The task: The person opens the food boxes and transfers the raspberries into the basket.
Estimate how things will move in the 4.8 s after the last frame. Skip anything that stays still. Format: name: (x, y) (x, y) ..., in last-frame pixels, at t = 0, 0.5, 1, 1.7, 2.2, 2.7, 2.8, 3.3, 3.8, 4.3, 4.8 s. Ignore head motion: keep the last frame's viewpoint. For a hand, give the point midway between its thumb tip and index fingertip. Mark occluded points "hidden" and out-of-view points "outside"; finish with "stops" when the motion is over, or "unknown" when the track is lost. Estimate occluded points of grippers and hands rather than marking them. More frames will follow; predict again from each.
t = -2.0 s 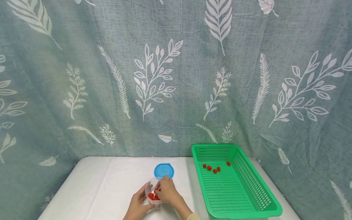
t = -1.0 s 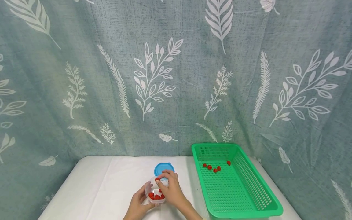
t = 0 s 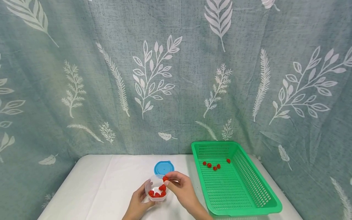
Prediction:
red raspberry: (165, 178) (179, 180) (206, 157) (218, 142) (219, 148) (219, 151) (219, 152) (219, 156) (216, 160) stops
right hand: (169, 176) (182, 177) (209, 157) (220, 141) (223, 144) (221, 148) (221, 150) (221, 153) (216, 144) (200, 150) (171, 172)

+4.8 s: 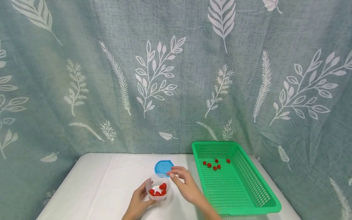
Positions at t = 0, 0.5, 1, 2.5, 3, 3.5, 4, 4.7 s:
red raspberry: (164, 186) (164, 186) (164, 185) (162, 186) (161, 186) (160, 182) (162, 178) (167, 183)
right hand: (173, 172) (167, 180) (166, 181) (163, 186) (163, 185) (164, 181) (167, 177) (170, 180)

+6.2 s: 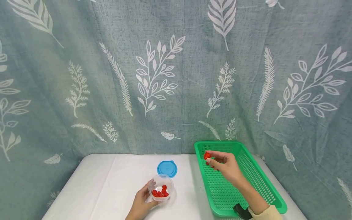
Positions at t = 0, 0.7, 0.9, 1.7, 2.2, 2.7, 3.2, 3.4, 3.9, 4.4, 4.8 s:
red raspberry: (207, 156) (212, 148) (212, 150) (217, 155) (215, 159) stops
right hand: (209, 155) (215, 146) (215, 148) (220, 154) (219, 149) (212, 135) (188, 158) (176, 170) (166, 179) (169, 185) (169, 185)

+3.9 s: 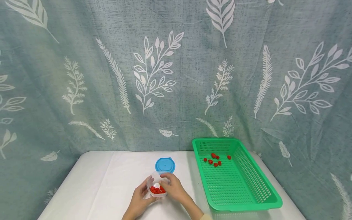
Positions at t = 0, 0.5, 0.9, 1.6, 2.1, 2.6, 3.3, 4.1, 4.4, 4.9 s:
red raspberry: hidden hidden hidden hidden (161, 188) (159, 186) (158, 177) (159, 171) (165, 175) (192, 167)
right hand: (165, 176) (168, 181) (168, 182) (165, 182) (165, 184) (163, 183) (161, 176) (163, 169) (169, 172) (194, 166)

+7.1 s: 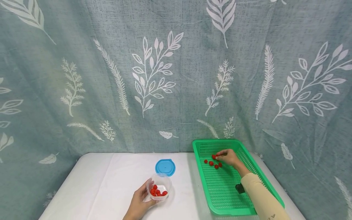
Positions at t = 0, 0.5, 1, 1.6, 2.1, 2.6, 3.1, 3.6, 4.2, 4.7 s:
right hand: (219, 155) (210, 142) (178, 168) (161, 181) (161, 182) (161, 184) (161, 184) (161, 184) (160, 183) (160, 179)

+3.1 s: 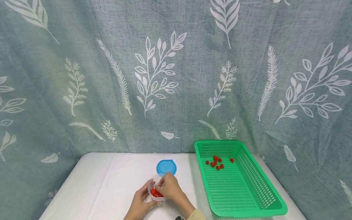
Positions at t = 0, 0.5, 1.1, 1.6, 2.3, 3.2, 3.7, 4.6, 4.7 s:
red raspberry: (157, 188) (157, 188) (157, 186) (157, 182) (162, 176) (188, 179) (211, 167) (223, 144) (221, 144)
right hand: (163, 185) (162, 185) (162, 184) (161, 180) (165, 173) (191, 176) (215, 164) (225, 142) (225, 142)

